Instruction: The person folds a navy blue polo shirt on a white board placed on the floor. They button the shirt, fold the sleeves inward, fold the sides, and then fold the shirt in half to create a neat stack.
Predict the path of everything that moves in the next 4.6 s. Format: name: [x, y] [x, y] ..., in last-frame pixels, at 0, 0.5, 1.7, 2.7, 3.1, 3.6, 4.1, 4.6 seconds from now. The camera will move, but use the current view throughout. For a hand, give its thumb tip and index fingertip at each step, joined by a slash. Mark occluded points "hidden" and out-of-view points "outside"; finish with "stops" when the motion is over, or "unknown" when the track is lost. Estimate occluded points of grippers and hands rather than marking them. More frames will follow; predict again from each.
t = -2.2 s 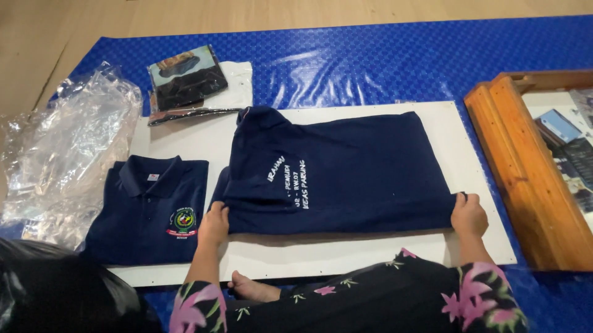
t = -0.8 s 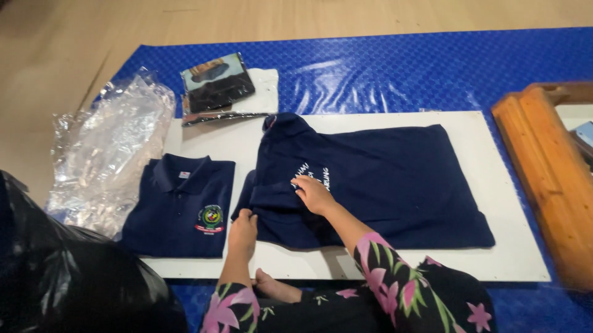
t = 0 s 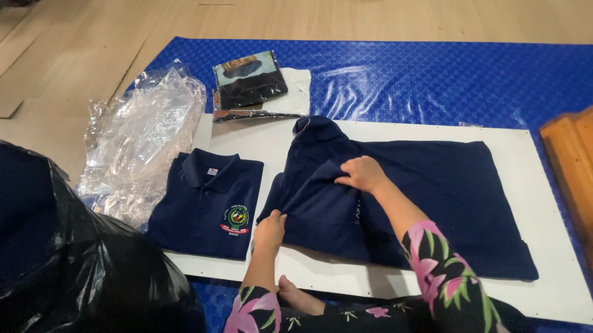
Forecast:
navy polo shirt with white lettering: [397, 203] [396, 202] [385, 196] [390, 202] [387, 201] [388, 200] [389, 197] [381, 199]
left hand: [284, 214]/[280, 217] [282, 215]/[278, 219] [346, 233]/[347, 226] [293, 222]/[282, 212] [271, 210]/[268, 209] [274, 208]/[274, 208] [274, 219]/[271, 214] [274, 218]/[269, 217]
right hand: [334, 180]/[349, 176] [329, 179]/[344, 177] [399, 245]/[397, 231] [339, 255]/[345, 242] [338, 231]/[340, 218] [339, 227]/[341, 216] [379, 250]/[380, 235] [489, 254]/[487, 241]

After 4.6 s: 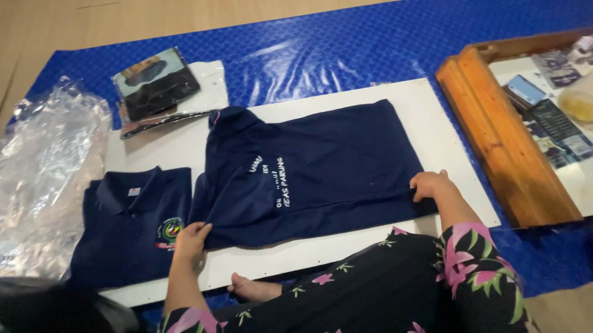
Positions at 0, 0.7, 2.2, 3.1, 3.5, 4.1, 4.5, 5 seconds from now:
navy polo shirt with white lettering: [310, 176] [312, 179] [322, 185] [322, 184] [318, 186] [322, 181] [314, 188] [307, 186]
left hand: [212, 223]/[208, 224] [213, 228]/[209, 234] [229, 213]/[229, 215] [223, 213]/[222, 213] [259, 232]/[252, 210] [214, 200]/[204, 192] [221, 178]/[210, 180] [210, 168]/[199, 181]
right hand: [411, 199]/[408, 188] [420, 186]/[431, 188] [264, 271]/[277, 257] [282, 206]/[283, 213] [260, 246]/[253, 219] [337, 163]/[348, 155] [372, 149]/[379, 138] [371, 143]/[373, 134]

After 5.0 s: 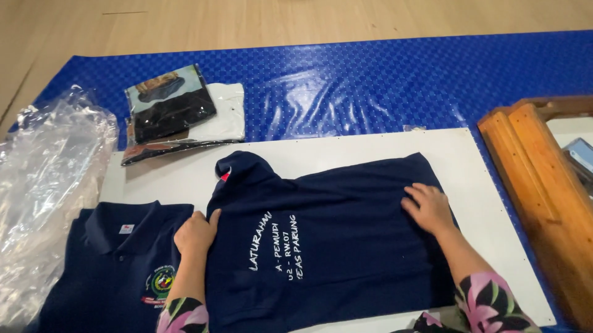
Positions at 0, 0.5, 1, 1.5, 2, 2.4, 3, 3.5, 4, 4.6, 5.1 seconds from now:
navy polo shirt with white lettering: [324, 242] [325, 241] [318, 246] [328, 257] [330, 260] [329, 257] [339, 259] [341, 257] [340, 265] [343, 262] [347, 258]
left hand: [217, 211]/[204, 222] [207, 190]/[202, 197] [217, 185]/[217, 178] [209, 250]/[220, 236] [204, 252]/[213, 252] [172, 232]/[174, 225] [228, 240]/[220, 233] [247, 297]/[252, 285] [221, 266]/[214, 258] [226, 256]/[221, 261] [233, 252]/[227, 258]
right hand: [404, 200]/[406, 189] [386, 175]/[395, 159] [406, 167]/[406, 167] [430, 214]/[426, 210] [442, 232]/[437, 230] [390, 213]/[392, 211] [234, 231]/[223, 222] [269, 287]/[271, 268] [240, 273]/[251, 271] [227, 268]/[239, 274] [227, 276]/[248, 276]

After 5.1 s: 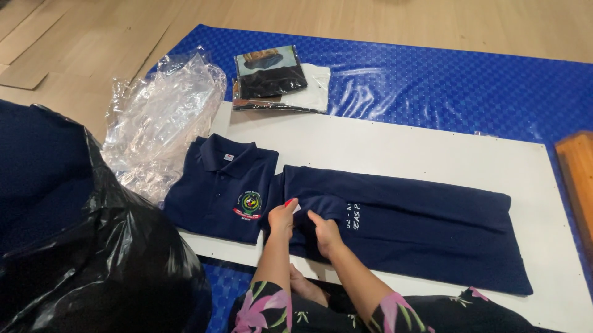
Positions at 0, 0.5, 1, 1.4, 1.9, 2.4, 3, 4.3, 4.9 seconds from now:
left hand: [300, 199]/[292, 205] [296, 202]/[288, 203] [282, 200]/[283, 202] [283, 192]/[277, 202] [298, 202]/[280, 193] [308, 181]/[297, 168] [289, 160]/[280, 168] [276, 173]/[288, 189] [288, 185]/[283, 186]
right hand: [303, 207]/[314, 217] [319, 229]/[318, 232] [329, 260]/[320, 226] [329, 263]/[321, 226] [321, 235]/[325, 219] [317, 209]/[326, 189] [341, 195]/[354, 177] [333, 183]/[332, 179] [320, 180]/[329, 180]

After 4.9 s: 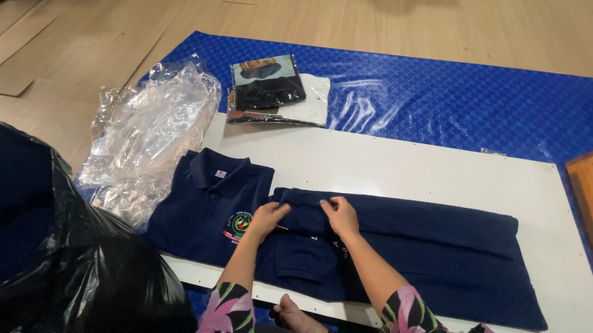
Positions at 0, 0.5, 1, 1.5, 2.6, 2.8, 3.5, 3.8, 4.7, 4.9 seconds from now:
navy polo shirt with white lettering: [397, 254] [397, 255] [396, 255] [396, 257] [395, 255] [396, 254] [395, 250] [388, 249] [370, 248] [373, 249]
left hand: [288, 206]/[282, 207] [284, 201]/[282, 202] [282, 200]/[280, 201] [288, 217]/[285, 223] [295, 220]/[283, 220] [305, 221]/[300, 206] [280, 184]/[270, 189] [276, 182]/[267, 185] [322, 220]/[312, 203] [322, 223]/[311, 204]
right hand: [322, 202]/[332, 200] [313, 203]/[321, 187] [314, 210]/[316, 204] [320, 213]/[323, 202] [318, 219]/[322, 210] [307, 229]/[313, 212] [383, 205]/[401, 195] [383, 203]/[403, 193] [489, 238]/[502, 222] [511, 241]/[508, 229]

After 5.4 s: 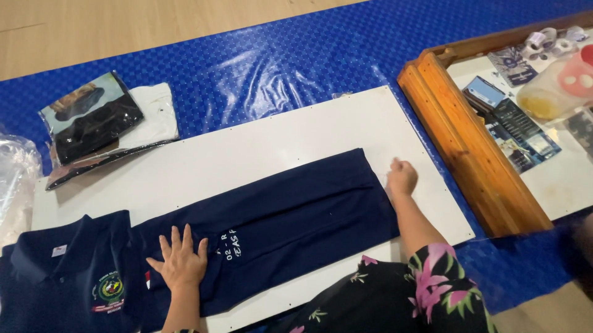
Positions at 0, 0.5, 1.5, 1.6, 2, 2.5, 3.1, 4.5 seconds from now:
navy polo shirt with white lettering: [267, 237] [273, 230] [270, 232] [266, 232] [268, 236] [256, 235] [255, 238] [250, 235]
left hand: [205, 239]/[187, 226] [234, 257]/[234, 252] [238, 263]/[239, 251] [257, 256]/[254, 243] [352, 206]/[344, 198] [334, 196]/[318, 184] [316, 204]/[302, 195] [286, 278]/[279, 265]
right hand: [397, 159]/[393, 169] [381, 209]/[377, 191] [381, 204]/[395, 198] [383, 209]/[398, 197] [382, 218]/[389, 203] [350, 252]/[333, 217] [313, 188]/[318, 166] [345, 247]/[351, 222]

